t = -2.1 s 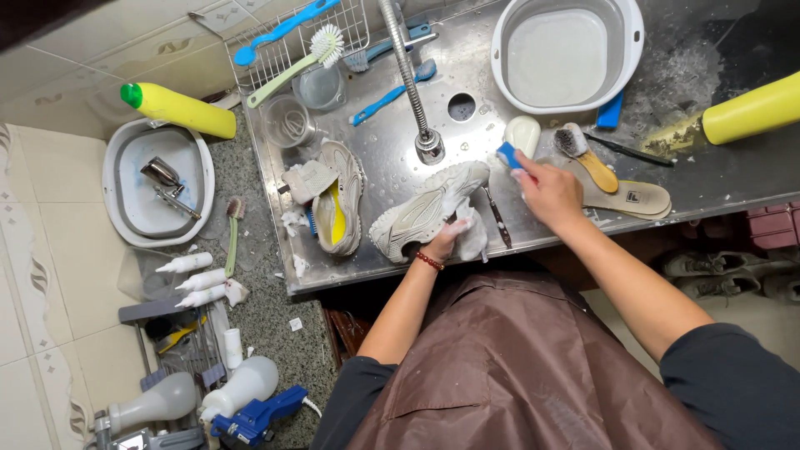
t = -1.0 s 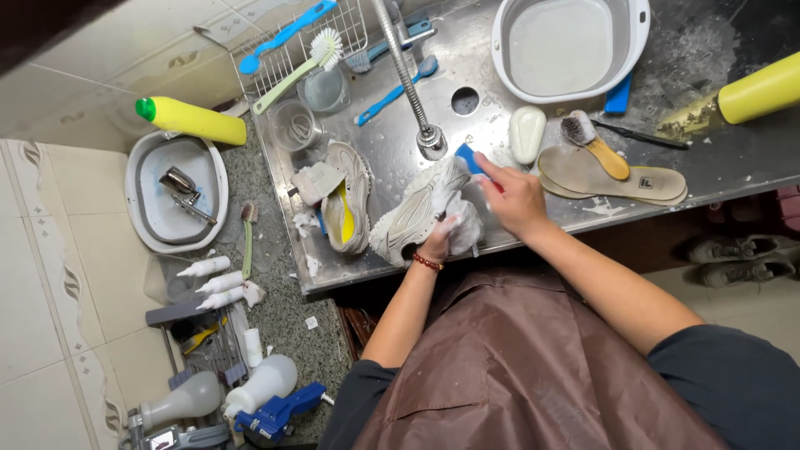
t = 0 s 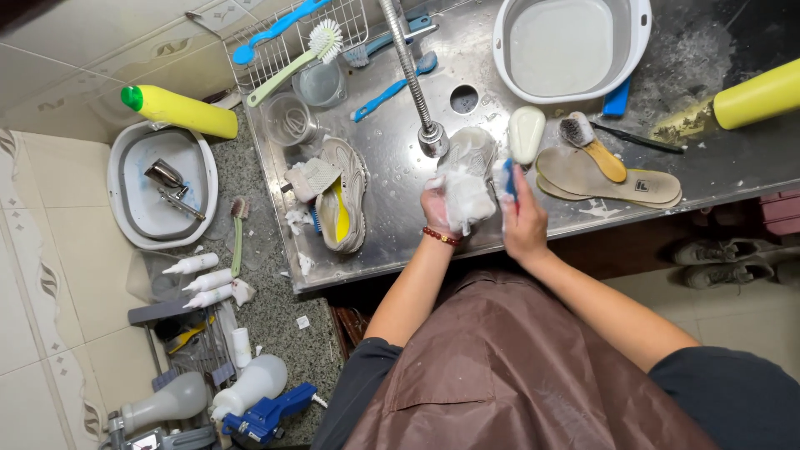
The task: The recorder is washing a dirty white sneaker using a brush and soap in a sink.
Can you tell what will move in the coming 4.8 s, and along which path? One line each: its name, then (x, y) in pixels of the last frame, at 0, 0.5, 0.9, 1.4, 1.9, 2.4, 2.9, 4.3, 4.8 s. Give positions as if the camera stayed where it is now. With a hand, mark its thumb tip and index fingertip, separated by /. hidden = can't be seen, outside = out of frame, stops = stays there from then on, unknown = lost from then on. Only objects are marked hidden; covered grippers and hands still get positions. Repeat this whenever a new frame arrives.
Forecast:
blue and red scrub brush: (509, 179) (494, 155) (501, 132) (479, 170) (478, 147) (492, 140) (490, 179) (473, 176) (499, 124)
right hand: (516, 186)/(525, 157) (500, 155)/(503, 127) (501, 143)/(502, 116) (494, 167)/(490, 147) (484, 173)/(475, 153) (496, 162)/(493, 141) (489, 190)/(483, 168) (484, 186)/(479, 161) (500, 151)/(495, 129)

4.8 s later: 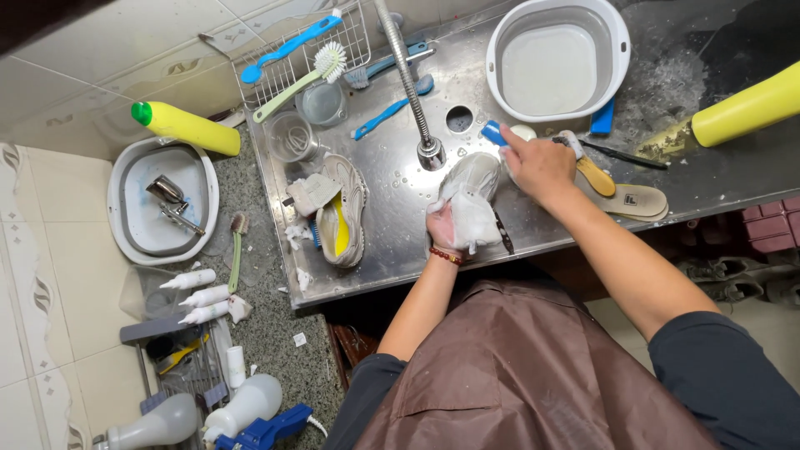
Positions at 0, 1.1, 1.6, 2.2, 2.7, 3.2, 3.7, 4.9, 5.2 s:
white sneaker: (468, 200) (459, 207) (460, 203) (456, 195) (454, 203) (464, 195) (457, 207) (451, 196) (449, 203)
blue and red scrub brush: (499, 136) (477, 183) (482, 164) (473, 195) (497, 179) (501, 138) (509, 162) (485, 181) (485, 175)
left hand: (439, 199)/(466, 179) (434, 197)/(455, 180) (434, 197)/(457, 180) (423, 192)/(453, 177) (418, 189)/(452, 173) (431, 186)/(458, 168) (492, 209)/(503, 197) (477, 213)/(489, 193) (467, 207)/(483, 193)
right hand: (500, 162)/(494, 141) (480, 197)/(473, 178) (492, 171)/(490, 149) (479, 210)/(474, 187) (489, 204)/(490, 176) (501, 168)/(506, 142) (521, 171)/(521, 146) (499, 192)/(492, 167) (495, 185)/(492, 162)

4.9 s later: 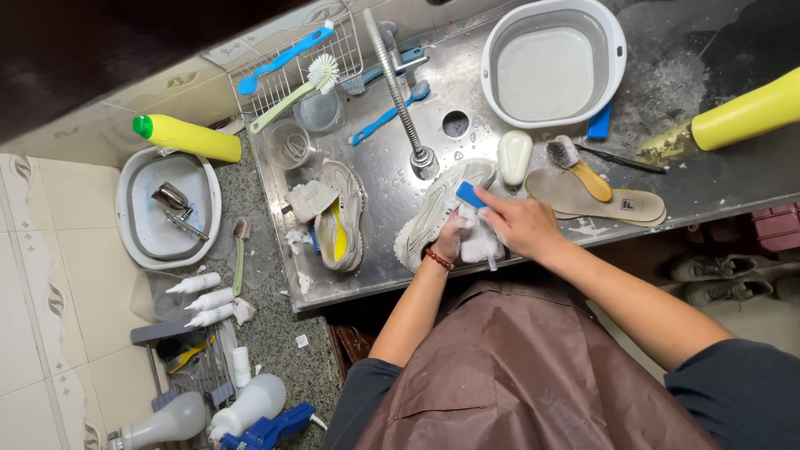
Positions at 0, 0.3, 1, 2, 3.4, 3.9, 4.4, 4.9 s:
white sneaker: (444, 210) (441, 216) (449, 219) (458, 209) (456, 220) (431, 222) (428, 223) (428, 216)
blue and red scrub brush: (474, 198) (475, 190) (467, 202) (482, 163) (509, 163) (473, 200) (509, 182) (522, 217)
left hand: (469, 227)/(481, 206) (459, 221)/(475, 206) (438, 206)/(458, 194) (430, 208)/(454, 194) (461, 227)/(479, 216) (467, 236)/(467, 211) (466, 237)/(468, 226) (447, 229)/(453, 227)
right hand: (488, 208)/(481, 184) (485, 201)/(481, 178) (479, 214)/(473, 192) (486, 177)/(483, 158) (509, 175)/(513, 151) (478, 218)/(471, 197) (510, 198)/(512, 178) (528, 206)/(514, 216)

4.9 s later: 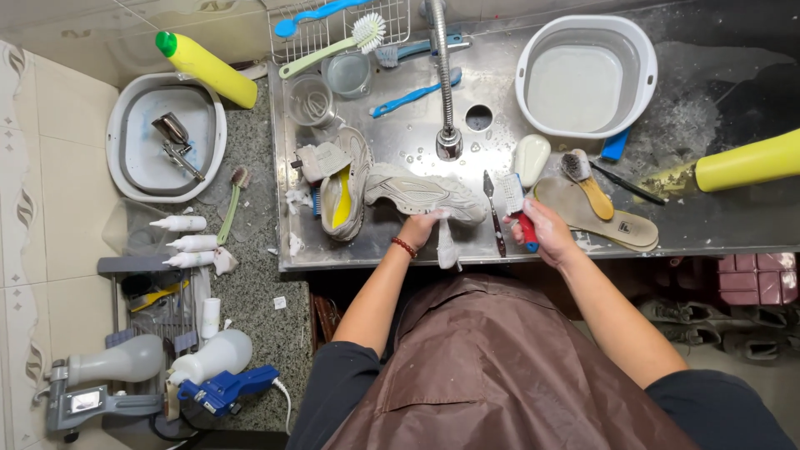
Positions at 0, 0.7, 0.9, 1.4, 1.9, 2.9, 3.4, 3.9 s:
white sneaker: (425, 196) (416, 190) (407, 180) (406, 193) (416, 203) (425, 210) stops
blue and red scrub brush: (519, 210) (572, 90) (569, 87) (571, 108) (484, 203) (468, 201) (455, 216) (445, 221)
left hand: (441, 213)/(447, 212) (398, 181)/(399, 172) (392, 179)/(400, 169) (382, 186)/(398, 173) (397, 202)/(408, 190) (411, 207)/(424, 195) (412, 206)/(426, 197) (414, 204)/(432, 194)
right hand: (528, 200)/(512, 208) (579, 98)/(582, 78) (578, 102)/(575, 84) (572, 124)/(580, 110) (484, 214)/(491, 196) (464, 215)/(465, 201) (465, 217)/(455, 205) (460, 221)/(451, 208)

